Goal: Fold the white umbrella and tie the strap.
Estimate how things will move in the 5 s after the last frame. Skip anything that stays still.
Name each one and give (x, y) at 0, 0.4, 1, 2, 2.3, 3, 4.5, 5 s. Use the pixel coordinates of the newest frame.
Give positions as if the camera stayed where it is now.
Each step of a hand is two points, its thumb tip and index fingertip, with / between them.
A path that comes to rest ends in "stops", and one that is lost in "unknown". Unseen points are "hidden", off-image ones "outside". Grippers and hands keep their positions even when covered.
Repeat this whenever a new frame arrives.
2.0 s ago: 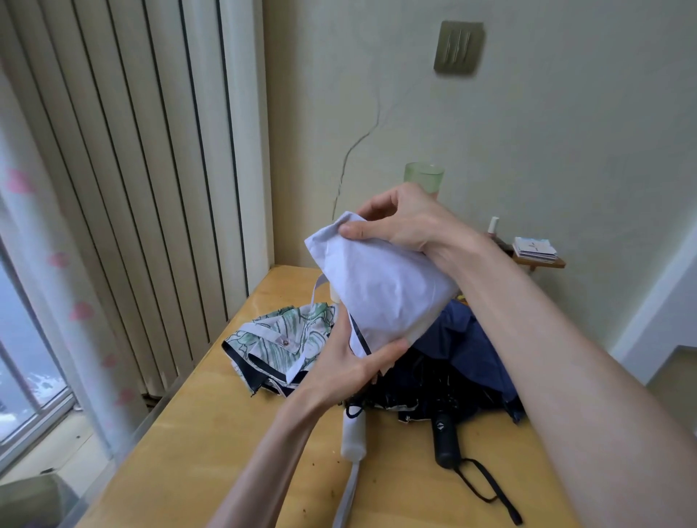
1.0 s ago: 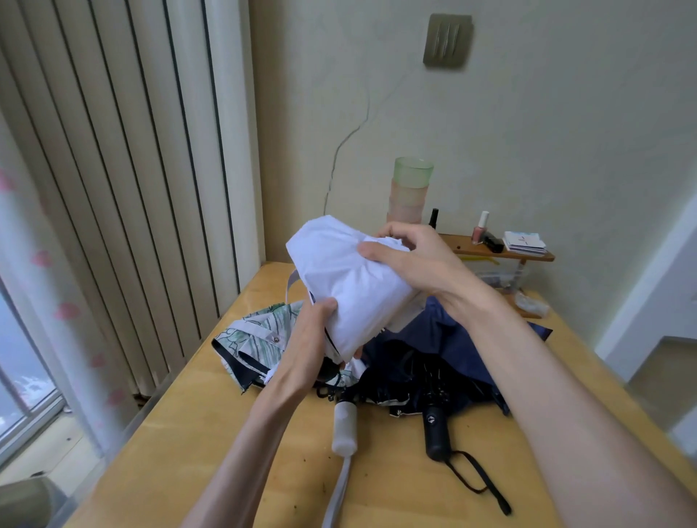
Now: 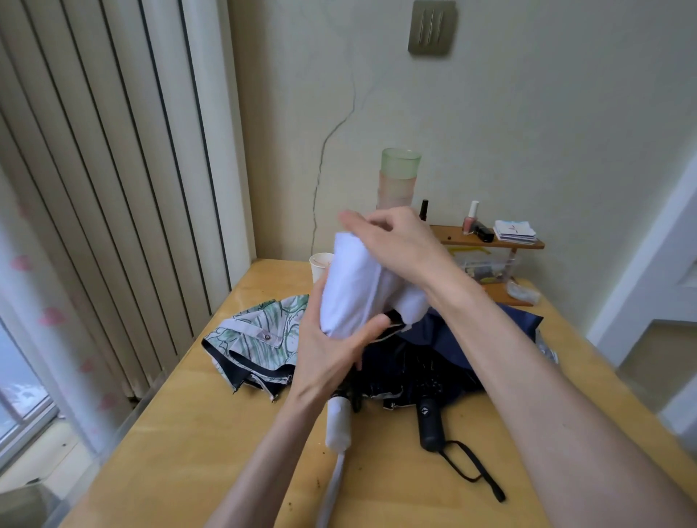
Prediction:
white folding umbrella: (359, 288) (335, 279) (334, 281) (330, 286) (343, 302) (345, 299) (329, 291) (325, 289)
left hand: (391, 316)/(348, 276) (353, 304)/(319, 273) (330, 292)/(306, 278) (311, 295)/(287, 268) (327, 302)/(293, 259) (340, 320)/(291, 252) (325, 305)/(278, 253) (327, 301)/(276, 252)
right hand: (340, 218)/(364, 243) (376, 269)/(386, 259) (430, 292)/(423, 256) (425, 337)/(424, 293) (438, 314)/(420, 307) (435, 318)/(448, 335) (446, 311)/(443, 300) (444, 300)/(445, 287)

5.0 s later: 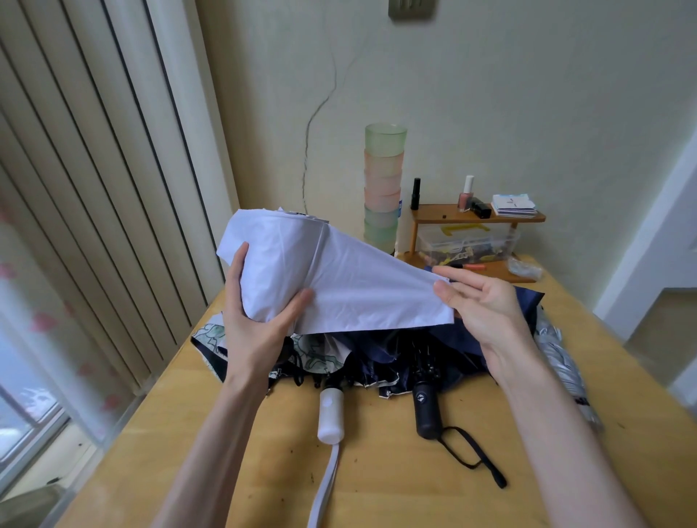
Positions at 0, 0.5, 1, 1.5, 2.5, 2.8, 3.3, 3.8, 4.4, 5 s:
white folding umbrella: (307, 278) (307, 274) (310, 273) (304, 279) (319, 273) (320, 260) (323, 263) (325, 264) (344, 266) (305, 261)
left hand: (308, 290)/(250, 241) (307, 289)/(246, 240) (305, 289)/(247, 238) (297, 293)/(244, 236) (357, 346)/(312, 251) (351, 295)/(328, 269) (340, 285)/(330, 263) (325, 274)/(335, 272) (372, 304)/(309, 238) (316, 275)/(310, 297)
right hand: (436, 282)/(436, 268) (436, 273)/(431, 273) (449, 263)/(441, 260) (432, 296)/(429, 295) (347, 212)/(352, 214) (287, 172)/(292, 170) (309, 215)/(327, 202) (323, 222)/(348, 233) (325, 211)/(355, 224) (313, 245)/(322, 197)

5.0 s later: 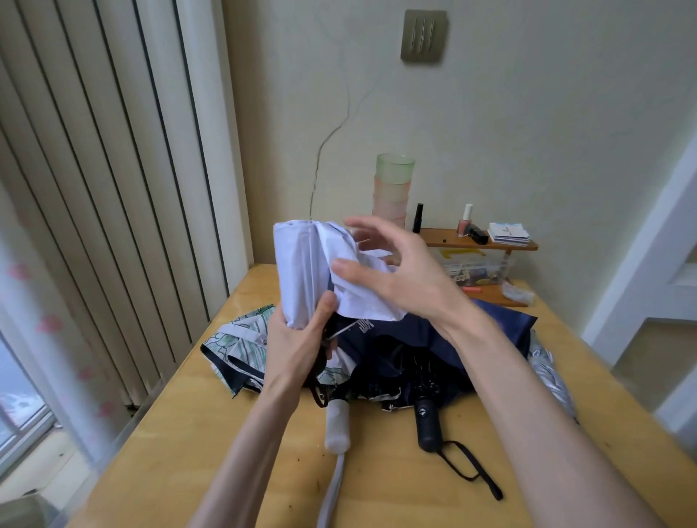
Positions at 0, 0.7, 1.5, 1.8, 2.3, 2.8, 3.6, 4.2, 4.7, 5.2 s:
white folding umbrella: (325, 278) (327, 282) (320, 280) (336, 303) (324, 301) (313, 296) (317, 289) (318, 287) (316, 282) (316, 278)
left hand: (334, 290)/(324, 311) (311, 294)/(306, 297) (318, 300)/(295, 291) (331, 327)/(305, 282) (306, 308)/(291, 283) (299, 305)/(283, 279) (308, 299)/(286, 278) (307, 296)/(287, 275) (310, 295)/(288, 283) (308, 291)/(292, 287)
right hand: (336, 264)/(343, 221) (404, 288)/(414, 258) (424, 327)/(423, 272) (408, 321)/(385, 291) (399, 341)/(414, 352) (412, 338)/(411, 350) (435, 321)/(433, 310) (437, 313)/(442, 299) (439, 293)/(428, 292) (442, 290)/(439, 293)

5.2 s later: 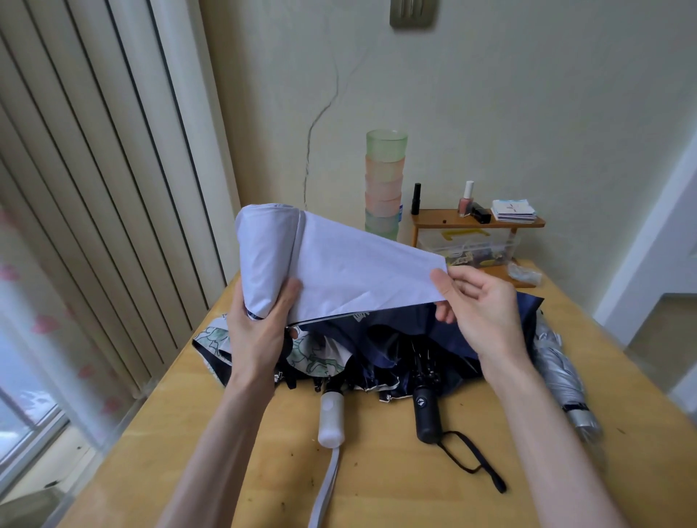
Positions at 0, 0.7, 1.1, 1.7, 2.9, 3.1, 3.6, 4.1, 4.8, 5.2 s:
white folding umbrella: (302, 267) (299, 267) (291, 263) (295, 268) (335, 280) (351, 284) (344, 274) (360, 273) stops
left hand: (294, 281)/(277, 276) (292, 281)/(272, 275) (285, 277)/(268, 273) (288, 279)/(270, 278) (378, 349)/(325, 268) (382, 317)/(358, 292) (369, 303)/(353, 281) (362, 295)/(359, 298) (360, 294)/(360, 293) (362, 296)/(356, 303)
right hand: (437, 274)/(434, 277) (437, 293)/(440, 278) (428, 302)/(436, 270) (433, 290)/(445, 305) (360, 229)/(367, 248) (307, 216)/(308, 228) (329, 234)/(343, 231) (327, 216)/(332, 202) (315, 217)/(324, 201) (319, 220)/(322, 212)

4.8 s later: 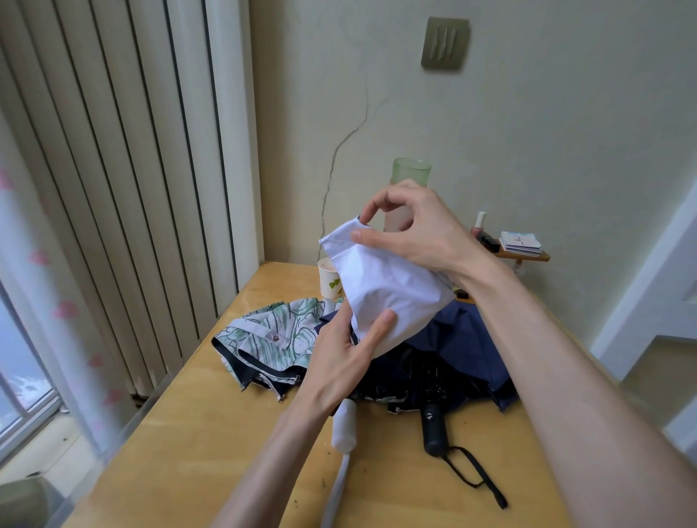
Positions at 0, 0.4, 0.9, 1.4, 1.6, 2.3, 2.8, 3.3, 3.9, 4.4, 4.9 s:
white folding umbrella: (387, 292) (386, 293) (394, 294) (394, 296) (391, 292) (383, 280) (387, 286) (387, 287) (356, 277) (343, 279) (370, 290)
left hand: (388, 307)/(385, 307) (390, 309)/(380, 316) (392, 315)/(381, 310) (393, 317)/(381, 305) (391, 316)/(378, 309) (386, 314)/(375, 309) (388, 317)/(378, 307) (388, 317)/(379, 311) (362, 301)/(360, 295) (335, 282)/(358, 306) (361, 289)/(308, 260)
right hand: (354, 235)/(364, 221) (356, 237)/(360, 230) (367, 241)/(392, 255) (364, 250)/(388, 261) (363, 251)/(370, 246) (347, 216)/(359, 218) (343, 225)/(351, 216) (331, 221)/(335, 221) (346, 229)/(344, 220) (359, 246)/(359, 228) (373, 251)/(380, 249)

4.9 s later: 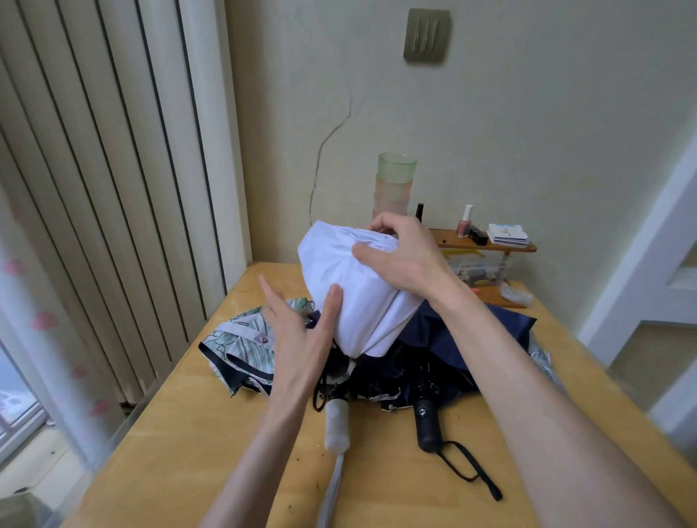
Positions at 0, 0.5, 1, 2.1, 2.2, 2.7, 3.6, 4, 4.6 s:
white folding umbrella: (357, 288) (369, 308) (375, 312) (319, 291) (320, 292) (337, 290) (345, 289) (335, 287) (335, 299)
left hand: (348, 288)/(293, 260) (391, 320)/(350, 266) (384, 314)/(382, 319) (304, 276)/(301, 279) (307, 279)/(300, 277) (322, 285)/(315, 282) (319, 283)/(312, 278) (306, 283)/(301, 275) (309, 288)/(300, 278)
right hand: (359, 248)/(367, 246) (330, 243)/(345, 242) (344, 262)/(349, 252) (380, 320)/(386, 281) (377, 340)/(377, 285) (437, 307)/(443, 293) (455, 301)/(461, 282) (452, 300)/(460, 292) (422, 345)/(410, 301)

